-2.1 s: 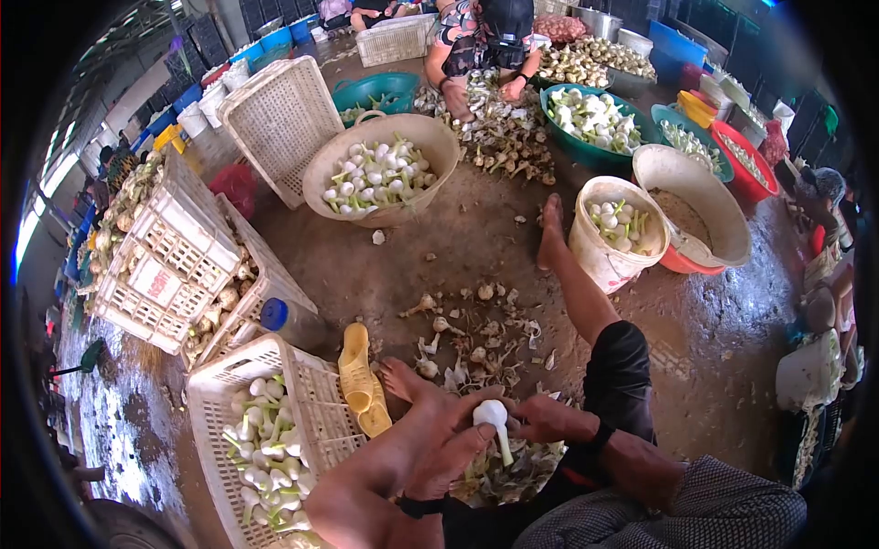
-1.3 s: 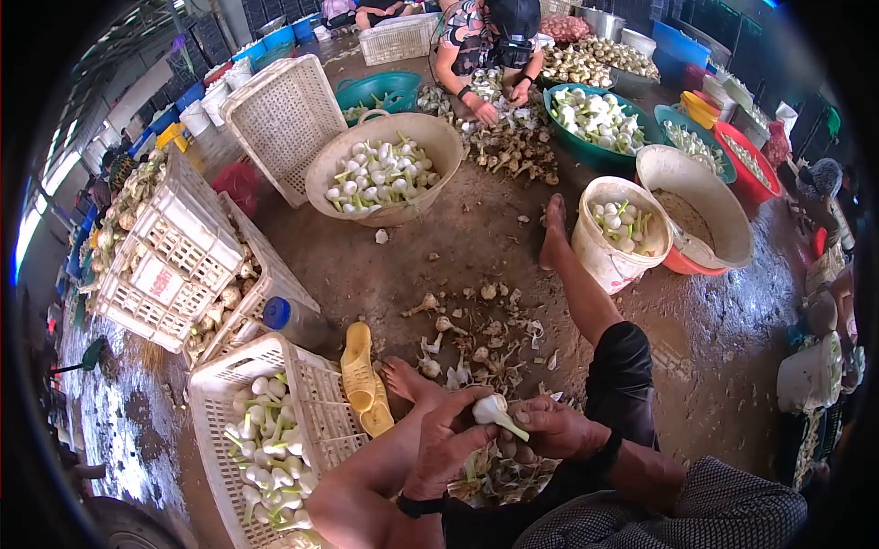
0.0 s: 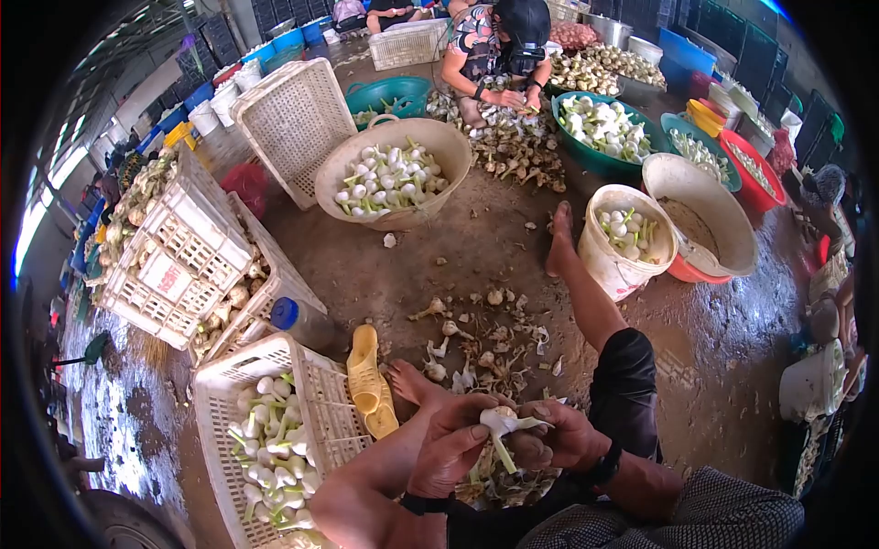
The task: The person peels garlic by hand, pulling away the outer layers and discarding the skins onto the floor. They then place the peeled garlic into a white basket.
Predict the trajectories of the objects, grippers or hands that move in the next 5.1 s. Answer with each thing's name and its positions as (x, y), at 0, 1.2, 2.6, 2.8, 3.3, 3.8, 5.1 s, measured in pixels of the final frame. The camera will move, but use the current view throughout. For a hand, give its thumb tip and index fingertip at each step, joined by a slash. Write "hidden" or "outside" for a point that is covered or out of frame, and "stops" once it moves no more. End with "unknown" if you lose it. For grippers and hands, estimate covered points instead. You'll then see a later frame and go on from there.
garlic bulb with green stalk: (496, 421) (511, 407) hidden hidden hidden hidden hidden
garlic bulb with green stalk: (500, 334) (500, 334) hidden hidden (488, 391) (498, 406) (497, 414)
left hand: (484, 431)/(494, 401) (499, 425)/(501, 397) (486, 413)/(493, 395) (496, 424)/(497, 404) (493, 414)/(474, 383) (509, 428)/(493, 393) (506, 430)/(500, 399)
right hand: (543, 405)/(538, 429) (525, 426)/(512, 438) (476, 358)/(483, 351) (486, 358)/(494, 355) (494, 397)/(492, 379) (530, 406)/(520, 404) (516, 409)/(518, 417)

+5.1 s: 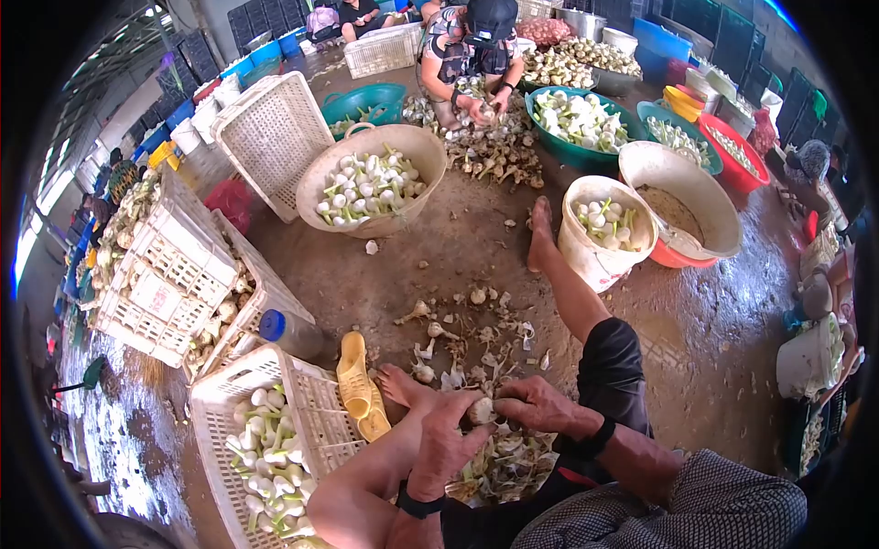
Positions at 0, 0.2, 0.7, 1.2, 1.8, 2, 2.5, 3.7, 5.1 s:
left hand: (488, 425)/(479, 395) (492, 425)/(483, 395) (489, 422)/(476, 395) (494, 426)/(478, 396) (464, 423)/(463, 383) (467, 422)/(465, 383) (452, 417)/(469, 384) (488, 425)/(489, 397) (487, 422)/(485, 398)
right hand: (496, 404)/(501, 412) (500, 407)/(503, 410) (501, 400)/(504, 409) (500, 402)/(504, 404) (507, 401)/(502, 415) (502, 411)/(498, 423) (513, 405)/(497, 426) (500, 389)/(507, 395) (495, 428)/(497, 445)

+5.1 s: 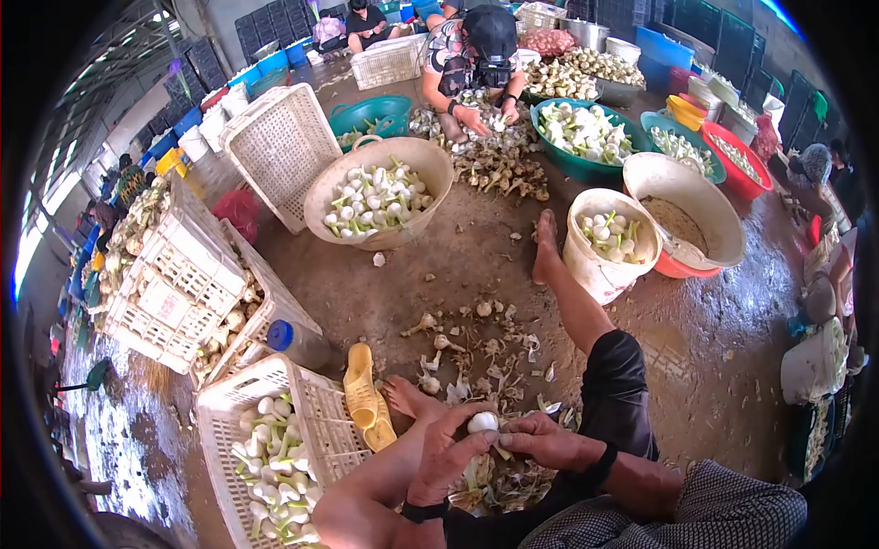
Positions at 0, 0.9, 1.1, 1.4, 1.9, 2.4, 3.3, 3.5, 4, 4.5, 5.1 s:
garlic bulb with green stalk: (483, 425) (489, 428) (487, 432) (483, 430) (485, 426) (617, 260) hidden hidden hidden hidden hidden
round garlic bulb with stalk: (483, 309) (483, 309) (483, 309) (483, 309) (483, 309) (483, 309) (483, 309) (483, 309) (479, 296) (431, 364) (478, 408)
left hand: (492, 433)/(490, 409) (488, 440)/(498, 410) (484, 444)/(492, 412) (485, 445)/(486, 411) (493, 439)/(486, 412) (488, 430)/(487, 407) (507, 449)/(503, 422) (492, 437)/(490, 405) (428, 394)/(402, 387) (455, 414)/(433, 391) (486, 424)/(468, 398)
right hand: (500, 438)/(502, 455) (530, 410)/(531, 436) (541, 386)/(538, 408) (510, 453)/(511, 447) (508, 440)/(499, 460) (625, 281)/(600, 297) (476, 369)/(481, 376) (462, 343)/(467, 334) (473, 303)/(476, 297) (427, 359)/(425, 363) (500, 397)/(493, 408)

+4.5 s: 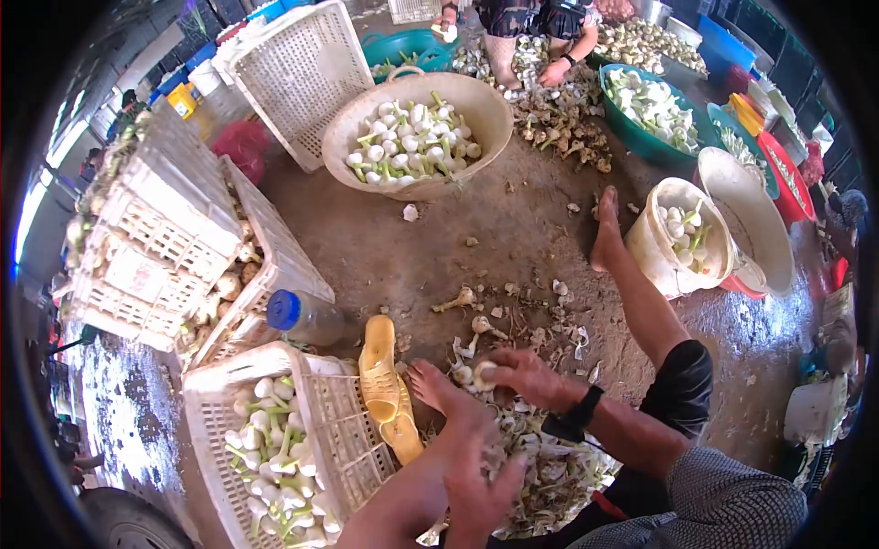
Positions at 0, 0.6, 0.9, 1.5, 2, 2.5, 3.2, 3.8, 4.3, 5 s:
round garlic bulb with stalk: (485, 373) (555, 454) (556, 456) (551, 455) (550, 460) (549, 462) (571, 478) (565, 475) stops
left hand: (524, 458)/(498, 425) (561, 472)/(545, 442) (563, 478)/(550, 450) (561, 474)/(551, 450) (567, 486)/(556, 447) (556, 484)/(554, 448) (568, 504)/(581, 461) (576, 492)/(578, 469) (589, 514)/(595, 485) (572, 489)/(567, 457)
right hand: (485, 372)/(477, 370) (592, 451)/(576, 458) (581, 460)/(579, 469) (572, 451)/(567, 443) (554, 488)/(561, 480) (590, 478)/(571, 477) (603, 490)/(585, 504) (591, 465)/(578, 467) (585, 466)/(582, 456) (580, 494)/(575, 502)

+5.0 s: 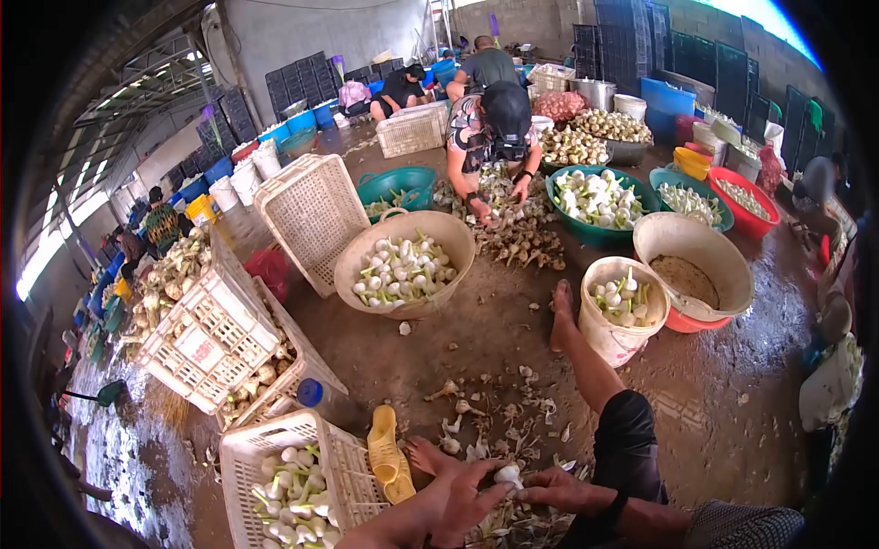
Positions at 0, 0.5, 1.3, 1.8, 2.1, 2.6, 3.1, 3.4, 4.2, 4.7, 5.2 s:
round garlic bulb with stalk: (507, 478) (509, 479) (495, 478) (498, 467) (522, 450) hidden hidden hidden hidden hidden hidden
brownish garlic bulb with thick stalk: (449, 388) (449, 388) (449, 388) (449, 388) (449, 388) (449, 388) (449, 388) (449, 388) (445, 390) (456, 423) (456, 423)
left hand: (510, 486)/(505, 466) (508, 484)/(509, 468) (483, 484)/(493, 464) (496, 483)/(490, 459) (497, 484)/(491, 462) (506, 488)/(503, 477) (513, 489)/(508, 479) (494, 475)/(492, 466) (445, 436)/(439, 434) (485, 480)/(480, 467) (514, 481)/(509, 457)
right hand: (519, 492)/(522, 505) (528, 483)/(524, 499) (550, 432)/(549, 446) (521, 479)/(508, 488) (533, 472)/(522, 478) (589, 378)/(582, 387) (492, 438)/(499, 445) (466, 410)/(469, 402) (449, 393)/(446, 384) (476, 430)/(475, 435) (515, 460)/(501, 462)

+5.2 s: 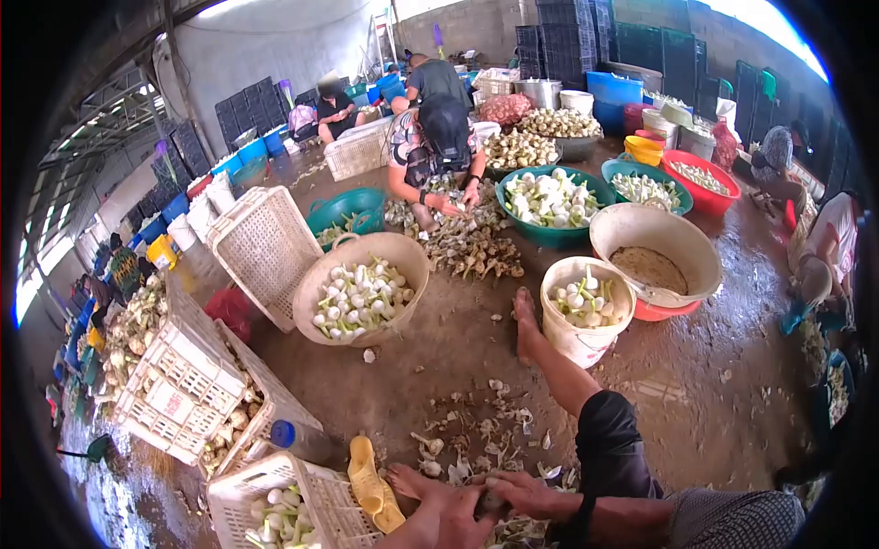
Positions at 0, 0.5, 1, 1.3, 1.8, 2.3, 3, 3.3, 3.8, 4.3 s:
garlic bulb with thin stalk: hidden (482, 495) (477, 497) (479, 499) (485, 499) (480, 498) (462, 499) (465, 497) (469, 498) (475, 499)
left hand: (493, 503)/(484, 481) (489, 508)/(471, 487) (485, 507)/(466, 489) (488, 509)/(470, 490) (491, 508)/(474, 490) (490, 507)/(468, 490) (457, 512)/(454, 484) (458, 510)/(458, 484) (461, 510)/(462, 485) (467, 509)/(468, 487)
right hand: (491, 483)/(479, 486) (497, 489)/(496, 496) (493, 494)/(492, 499) (495, 496)/(494, 501) (498, 494)/(498, 497) (495, 491)/(496, 493) (499, 508)/(499, 505) (500, 512)/(502, 514) (495, 514)/(496, 507) (500, 513)/(497, 509)

